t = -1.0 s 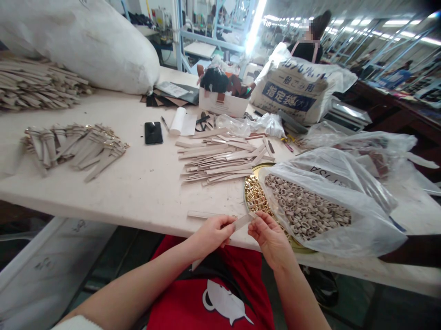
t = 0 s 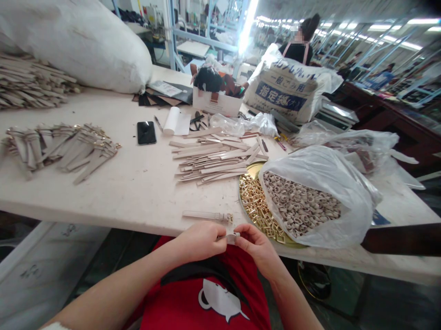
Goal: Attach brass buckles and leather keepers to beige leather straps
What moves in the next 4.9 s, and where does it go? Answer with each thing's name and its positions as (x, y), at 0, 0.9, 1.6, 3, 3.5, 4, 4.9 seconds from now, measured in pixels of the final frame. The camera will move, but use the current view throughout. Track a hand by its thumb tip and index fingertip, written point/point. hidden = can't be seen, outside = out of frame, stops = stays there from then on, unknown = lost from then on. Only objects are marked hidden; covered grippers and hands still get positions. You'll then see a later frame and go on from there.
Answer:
beige leather strap: (229, 239) (236, 235) (231, 221) (225, 220) (226, 230) stops
brass buckle: hidden hidden (262, 209) (236, 220) (230, 229) (227, 228) (226, 229)
left hand: (224, 240)/(221, 250) (226, 240)/(225, 249) (232, 223)/(231, 229) (226, 224)/(223, 234) (230, 233)/(230, 236) (229, 230)/(225, 238) (228, 231)/(225, 237)
right hand: (237, 239)/(236, 234) (233, 237)/(232, 232) (260, 215)/(261, 217) (238, 221)/(237, 216) (237, 227)/(234, 228) (230, 231)/(230, 226) (234, 225)/(231, 228)

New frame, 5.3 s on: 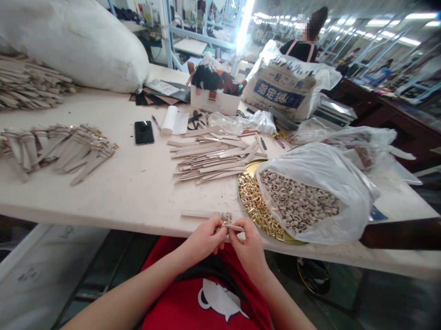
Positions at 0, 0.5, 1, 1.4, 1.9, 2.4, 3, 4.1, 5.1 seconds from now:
beige leather strap: (232, 228) (236, 226) (233, 224) (231, 219) (232, 224) (233, 224) (218, 234) (228, 245) (223, 239)
brass buckle: (225, 225) (229, 221) (227, 222) (227, 216) (229, 222) (227, 222) (234, 236) (245, 246) (240, 238)
beige leather keeper loop: hidden hidden (285, 201) (241, 216) (236, 224) (231, 225) (233, 239) (232, 244) (229, 238)
left hand: (226, 229)/(223, 234) (234, 229)/(230, 224) (236, 227)/(230, 234) (234, 221)/(230, 229) (233, 226)/(230, 236) (226, 228)/(228, 219) (230, 236)/(226, 233) (230, 246)/(230, 245) (229, 245)/(229, 238)
right hand: (229, 228)/(231, 230) (244, 233)/(236, 229) (283, 202)/(280, 204) (244, 214)/(235, 216) (239, 222)/(229, 220) (239, 225)/(231, 228) (233, 235)/(230, 239) (236, 241)/(236, 244) (234, 233)/(232, 237)

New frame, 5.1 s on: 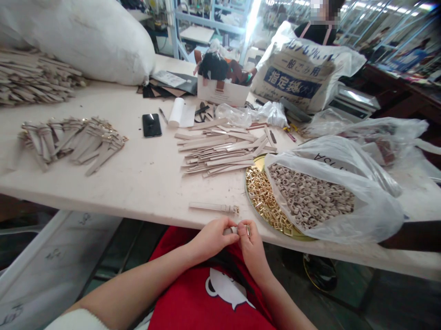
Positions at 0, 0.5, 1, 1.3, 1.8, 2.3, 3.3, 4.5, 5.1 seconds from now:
beige leather strap: (230, 231) (229, 232) (234, 233) (234, 234) (233, 242) (232, 237) (226, 228) (204, 194) (204, 194)
brass buckle: (247, 231) (250, 232) (253, 233) (252, 233) (249, 241) (248, 238) (240, 228) (228, 195) (228, 195)
beige leather keeper loop: (233, 230) (233, 232) (235, 233) (236, 234) (234, 241) (234, 238) (230, 229) hidden hidden
beige leather keeper loop: (236, 230) (237, 232) (240, 233) (240, 234) (237, 241) (236, 237) (234, 228) hidden hidden
left hand: (237, 237)/(237, 231) (233, 238)/(225, 244) (238, 241)/(231, 248) (239, 242)/(235, 248) (237, 240)/(227, 257) (236, 240)/(229, 254) (227, 232)/(220, 234) (222, 178)/(218, 179) (217, 188)/(219, 191)
right hand: (242, 225)/(239, 229) (244, 226)/(242, 229) (246, 228)/(244, 231) (246, 227)/(243, 233) (240, 237)/(238, 239) (240, 235)/(234, 231) (236, 230)/(235, 229) (237, 202)/(235, 203) (269, 198)/(260, 193)

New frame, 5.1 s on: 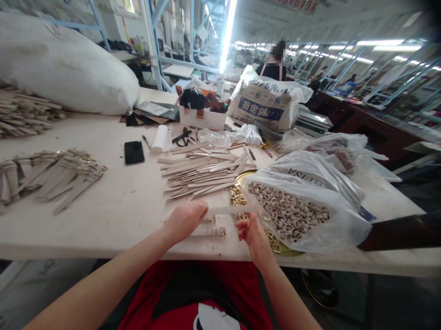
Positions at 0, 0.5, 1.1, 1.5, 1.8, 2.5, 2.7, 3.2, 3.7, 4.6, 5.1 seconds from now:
beige leather strap: (215, 211) (212, 257) (214, 256) (229, 232) (228, 233) (229, 243) (206, 261) (216, 228) (210, 241) (207, 254) (219, 237)
brass buckle: hidden hidden hidden hidden hidden hidden hidden (245, 217) (231, 234) (230, 239) (228, 238)
beige leather keeper loop: hidden hidden (277, 211) (253, 223) (249, 225) (227, 241) hidden hidden hidden hidden hidden
left hand: (202, 213)/(204, 215) (223, 252)/(228, 248) (227, 242)/(227, 248) (227, 236)/(229, 243) (223, 239)/(224, 246) (226, 242)/(229, 233) (224, 236)/(225, 237) (227, 231)/(225, 228) (224, 233)/(226, 235) (225, 233)/(223, 241) (225, 241)/(222, 246)
right hand: (252, 218)/(244, 213) (277, 205)/(278, 202) (277, 211)/(277, 211) (250, 224)/(248, 220) (249, 227)/(251, 231) (235, 240)/(233, 237) (245, 213)/(243, 212) (246, 217)/(245, 216) (230, 240)/(226, 227) (230, 245)/(229, 227) (228, 244)/(224, 247)

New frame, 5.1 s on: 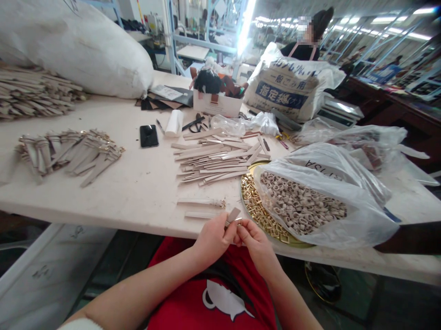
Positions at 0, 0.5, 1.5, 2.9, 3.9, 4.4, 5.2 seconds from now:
beige leather strap: (229, 220) (230, 235) (231, 237) (230, 234) (233, 235) stops
brass buckle: (238, 222) (234, 248) (235, 249) (238, 236) (233, 236) (232, 238) (232, 239)
left hand: (235, 224)/(232, 229) (238, 240)/(229, 252) (240, 239)/(231, 251) (230, 238)/(229, 246) (235, 242)/(234, 244) (235, 239)/(230, 245) (234, 236)/(230, 242)
right hand: (238, 227)/(234, 229) (236, 247)/(239, 264) (235, 253)/(235, 271) (243, 237)/(244, 228) (239, 235)/(239, 238) (239, 234)/(237, 236) (238, 235)/(233, 233)

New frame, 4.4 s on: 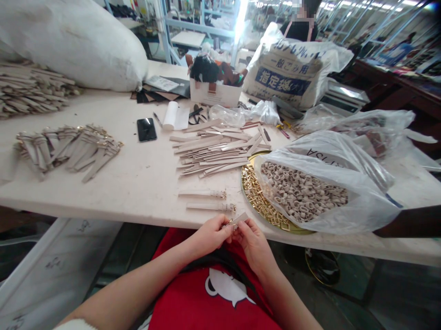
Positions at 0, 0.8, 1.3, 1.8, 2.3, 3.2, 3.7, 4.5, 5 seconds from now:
beige leather strap: (234, 224) (235, 223) (236, 224) (237, 224) (241, 222) (241, 218) (238, 205) (236, 217) (234, 221)
brass buckle: (232, 226) (232, 228) (232, 226) (232, 225) (235, 225) (234, 215) (231, 206) (231, 213) (233, 213)
beige leather keeper loop: hidden hidden hidden hidden hidden hidden (247, 206) (243, 215) (238, 222)
left hand: (235, 227)/(231, 233) (235, 225)/(230, 231) (234, 225)/(231, 235) (233, 225)/(229, 234) (236, 230)/(229, 239) (239, 218)/(238, 223) (235, 207)/(234, 209) (233, 219)/(234, 225) (233, 220)/(233, 214)
right hand: (239, 222)/(237, 224) (239, 223)/(234, 222) (238, 225)/(233, 222) (235, 227)/(234, 221) (237, 224)/(237, 224) (279, 202)/(279, 201) (240, 210)/(247, 212) (244, 216)/(245, 213) (245, 217)/(241, 221)

